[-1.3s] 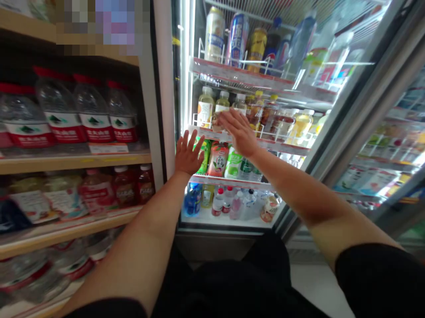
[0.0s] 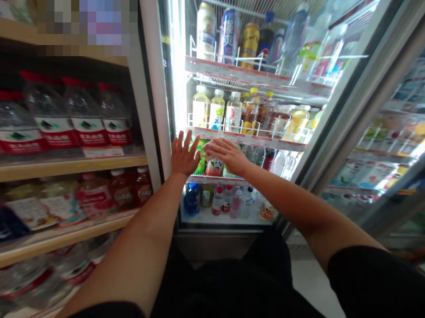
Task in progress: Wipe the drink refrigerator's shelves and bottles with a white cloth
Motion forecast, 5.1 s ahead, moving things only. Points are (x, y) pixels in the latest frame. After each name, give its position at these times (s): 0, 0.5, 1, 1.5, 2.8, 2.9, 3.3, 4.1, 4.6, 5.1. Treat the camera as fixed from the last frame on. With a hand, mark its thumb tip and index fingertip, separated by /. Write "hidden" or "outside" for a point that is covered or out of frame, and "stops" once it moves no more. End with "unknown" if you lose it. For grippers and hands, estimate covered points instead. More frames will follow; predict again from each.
small crumpled wiping cloth: (214, 149) (209, 161) (212, 167) (234, 172) (279, 140) (279, 127) (256, 126) (228, 110) (246, 90) (266, 114)
left hand: (199, 151)/(199, 136) (199, 151)/(198, 137) (200, 151)/(198, 137) (200, 150)/(197, 137) (213, 137)/(215, 119) stops
right hand: (218, 155)/(204, 151) (209, 170)/(199, 166) (212, 178)/(203, 175) (237, 175)/(227, 171) (284, 143)/(279, 128) (282, 137)/(277, 120) (260, 134)/(250, 119) (234, 119)/(220, 108) (250, 104)/(240, 88) (269, 118)/(259, 104)

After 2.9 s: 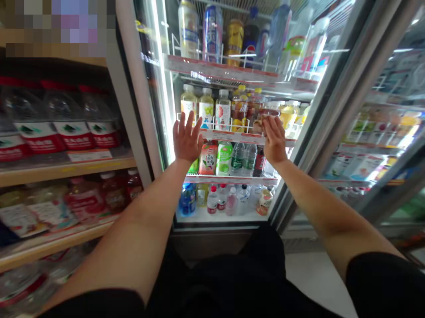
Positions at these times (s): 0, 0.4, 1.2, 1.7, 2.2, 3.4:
small crumpled wiping cloth: (265, 125) (242, 124) (213, 108) (230, 89) (252, 112) (259, 85)
right hand: (269, 134)/(263, 118) (247, 132)/(236, 117) (220, 118)/(206, 107) (235, 103)/(224, 87) (254, 116)/(244, 101) (256, 97)/(256, 74)

